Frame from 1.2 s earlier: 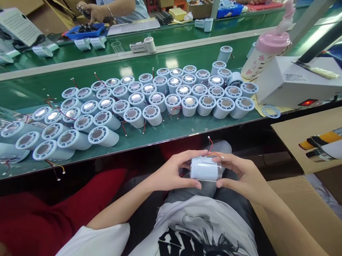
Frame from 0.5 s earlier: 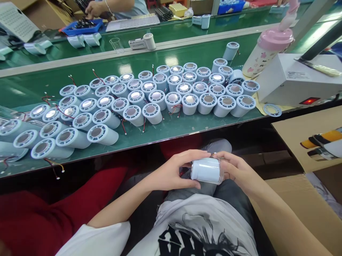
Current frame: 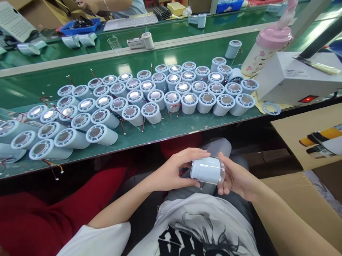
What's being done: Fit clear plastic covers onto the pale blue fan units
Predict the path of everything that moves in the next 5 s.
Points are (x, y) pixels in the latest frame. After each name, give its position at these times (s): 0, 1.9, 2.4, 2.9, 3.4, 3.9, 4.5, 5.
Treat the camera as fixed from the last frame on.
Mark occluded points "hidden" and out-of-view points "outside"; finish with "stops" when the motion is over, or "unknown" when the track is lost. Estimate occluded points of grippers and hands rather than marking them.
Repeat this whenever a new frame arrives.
pale blue fan unit: (206, 170) hidden (155, 55) stops
clear plastic cover: (214, 171) hidden (155, 58) stops
pale blue fan unit: (151, 112) (151, 112) (148, 115) (187, 147) (202, 161) (203, 161) (213, 159) (214, 163)
clear plastic cover: hidden hidden hidden (250, 180) (221, 162) (221, 163) (222, 160) (224, 164)

